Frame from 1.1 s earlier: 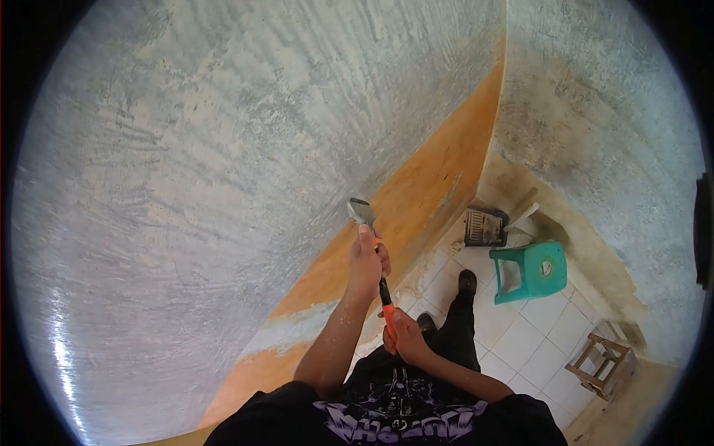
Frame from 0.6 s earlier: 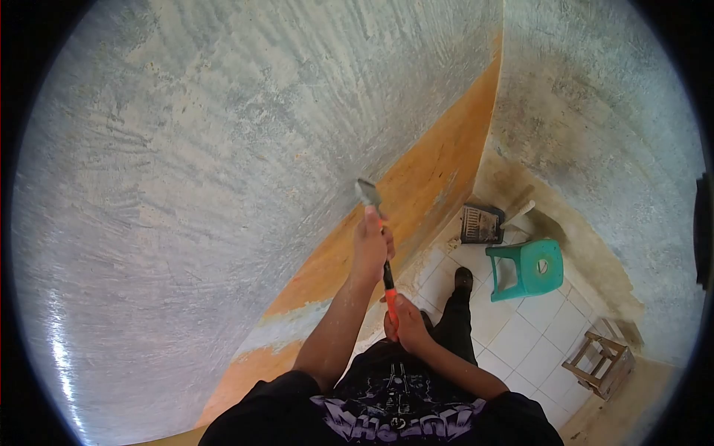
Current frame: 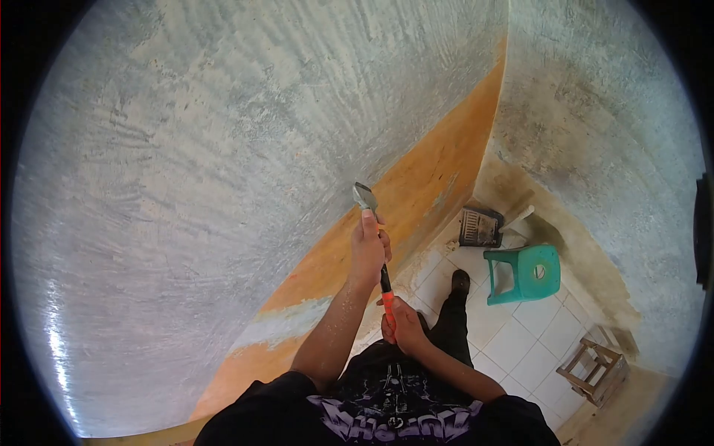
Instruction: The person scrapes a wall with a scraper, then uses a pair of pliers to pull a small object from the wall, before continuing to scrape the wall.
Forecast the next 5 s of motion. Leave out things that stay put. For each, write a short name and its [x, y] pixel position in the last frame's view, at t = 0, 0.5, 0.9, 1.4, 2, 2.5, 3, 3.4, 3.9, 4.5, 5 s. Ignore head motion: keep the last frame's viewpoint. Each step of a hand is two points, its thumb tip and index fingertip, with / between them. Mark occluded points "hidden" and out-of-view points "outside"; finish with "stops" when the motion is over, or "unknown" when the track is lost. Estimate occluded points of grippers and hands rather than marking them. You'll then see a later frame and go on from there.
scraper with orange and black handle: [382, 263] [391, 251] [399, 240] [403, 238] [388, 244] [391, 243] [392, 245] [394, 244] [396, 244] [403, 235] [412, 224]
left hand: [364, 210]/[382, 224] [377, 199]/[393, 214] [387, 184]/[401, 201] [390, 182]/[405, 198] [373, 197]/[391, 207] [378, 197]/[393, 211] [379, 198]/[394, 211] [381, 195]/[395, 209] [383, 195]/[397, 209] [391, 186]/[403, 201] [401, 172]/[412, 188]
right hand: [397, 299]/[378, 305] [404, 286]/[384, 291] [411, 276]/[391, 282] [415, 276]/[394, 281] [402, 289]/[396, 280] [402, 284]/[393, 289] [404, 281]/[392, 286] [403, 280]/[392, 285] [408, 278]/[394, 285] [413, 271]/[399, 277] [418, 261]/[405, 268]

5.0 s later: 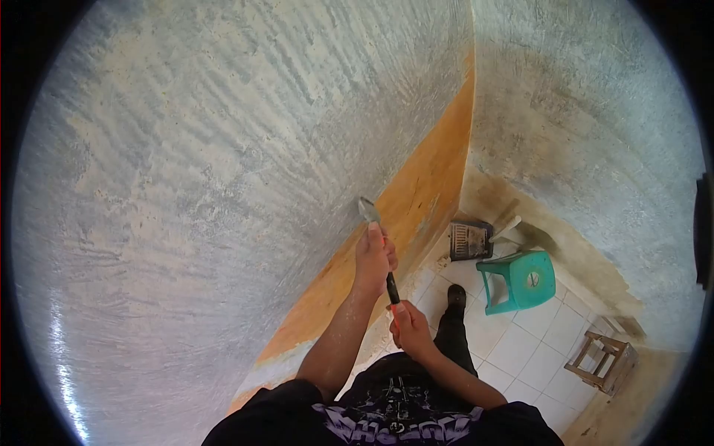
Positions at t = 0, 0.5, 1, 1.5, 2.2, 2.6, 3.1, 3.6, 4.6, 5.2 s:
scraper with orange and black handle: [388, 272] [391, 270] [410, 240] [429, 216] [433, 215] [442, 202] [461, 177] [463, 168] [472, 157] [474, 149]
left hand: [371, 224]/[385, 236] [373, 222]/[388, 235] [395, 192]/[407, 205] [414, 168]/[425, 180] [414, 171]/[428, 181] [428, 153]/[441, 165] [450, 128]/[460, 142] [449, 125]/[458, 138] [456, 114]/[465, 129] [459, 109]/[467, 124]
right hand: [398, 306]/[387, 313] [405, 303]/[394, 311] [421, 272]/[407, 280] [440, 249]/[427, 259] [453, 254]/[439, 256] [454, 244]/[445, 239] [472, 212]/[461, 209] [476, 201]/[463, 201] [486, 189]/[470, 192] [488, 183]/[472, 186]

